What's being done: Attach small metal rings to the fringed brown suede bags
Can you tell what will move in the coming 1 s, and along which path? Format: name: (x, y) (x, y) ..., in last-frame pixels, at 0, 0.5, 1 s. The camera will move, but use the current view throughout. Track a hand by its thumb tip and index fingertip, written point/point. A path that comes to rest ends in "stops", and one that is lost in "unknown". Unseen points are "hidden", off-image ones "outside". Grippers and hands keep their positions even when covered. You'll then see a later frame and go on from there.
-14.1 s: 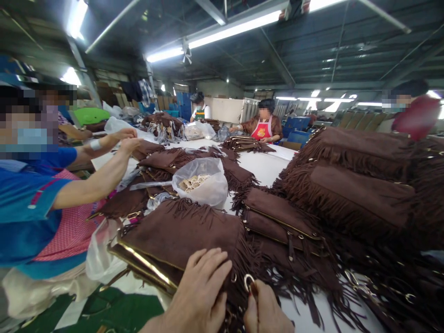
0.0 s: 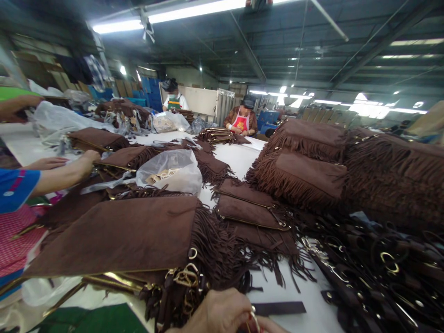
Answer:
brown strap with metal ring clasp: (254, 320) (230, 281) (212, 253)

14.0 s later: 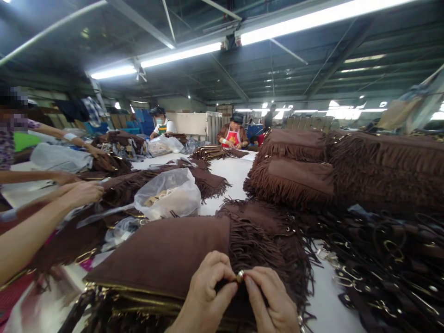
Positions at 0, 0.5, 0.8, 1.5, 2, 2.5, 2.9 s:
thin brown strap with metal fittings: (240, 276) (251, 280) (252, 281) (271, 307) (277, 317) (286, 315) (293, 315)
left hand: (232, 282)/(233, 292) (231, 283)/(234, 292) (232, 284)/(245, 280) (244, 279)/(255, 270) (268, 330)/(263, 319) (258, 302)/(269, 309) (270, 323)/(269, 311)
right hand: (246, 282)/(240, 277) (268, 279)/(262, 276) (264, 286)/(258, 278) (281, 322)/(270, 301) (279, 325)/(271, 313) (291, 311)/(282, 304) (297, 321)/(291, 323)

